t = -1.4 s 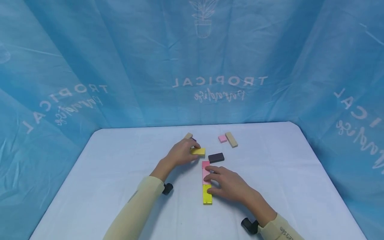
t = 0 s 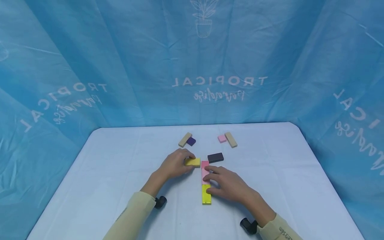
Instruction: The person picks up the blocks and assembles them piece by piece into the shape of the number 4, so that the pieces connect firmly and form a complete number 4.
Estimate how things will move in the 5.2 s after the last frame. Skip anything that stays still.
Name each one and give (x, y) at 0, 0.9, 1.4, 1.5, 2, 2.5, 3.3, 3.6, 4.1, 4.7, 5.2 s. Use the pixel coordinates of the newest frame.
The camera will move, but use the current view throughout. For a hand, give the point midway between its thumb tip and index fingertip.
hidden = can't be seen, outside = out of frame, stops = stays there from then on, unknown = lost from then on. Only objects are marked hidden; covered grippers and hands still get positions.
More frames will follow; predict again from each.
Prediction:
left hand: (191, 162) (192, 165) (192, 165) (192, 165) (192, 165) (193, 165) (198, 172) (199, 177) stops

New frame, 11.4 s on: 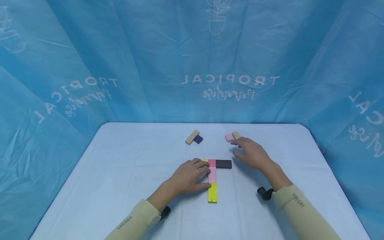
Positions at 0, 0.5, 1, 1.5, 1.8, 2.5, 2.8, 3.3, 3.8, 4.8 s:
long natural wood block: (238, 137) (238, 137) (238, 138) (238, 139) (238, 139) (238, 139) (237, 140) (235, 141) (234, 140) (226, 141)
right hand: (228, 148) (233, 142) (233, 141) (232, 140) (231, 142) (232, 141) (231, 142) (228, 142) (227, 142) (219, 144)

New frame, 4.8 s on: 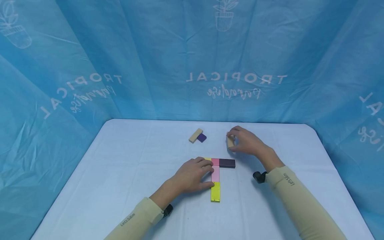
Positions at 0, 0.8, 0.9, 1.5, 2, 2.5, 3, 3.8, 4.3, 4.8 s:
long natural wood block: (230, 141) (222, 144) (222, 144) (217, 147) (215, 148) stops
right hand: (223, 143) (215, 146) (214, 146) (210, 149) (208, 149) (208, 149) (208, 150) (208, 150) (209, 155) (209, 164)

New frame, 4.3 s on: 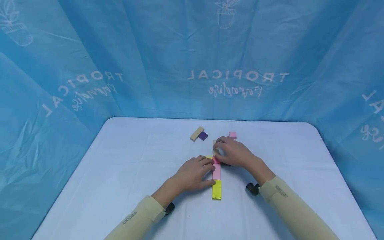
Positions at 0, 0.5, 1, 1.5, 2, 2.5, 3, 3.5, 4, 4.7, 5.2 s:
right hand: (210, 153) (210, 162) (210, 167) stops

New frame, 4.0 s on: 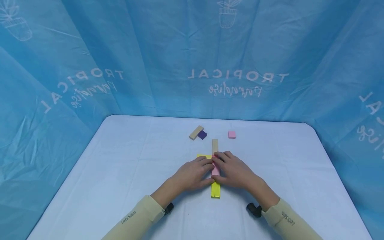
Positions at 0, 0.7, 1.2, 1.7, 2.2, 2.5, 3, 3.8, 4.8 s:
left hand: (210, 173) (209, 173) (209, 173) (204, 168) (199, 160) (196, 154) (195, 149) (194, 141) (199, 136)

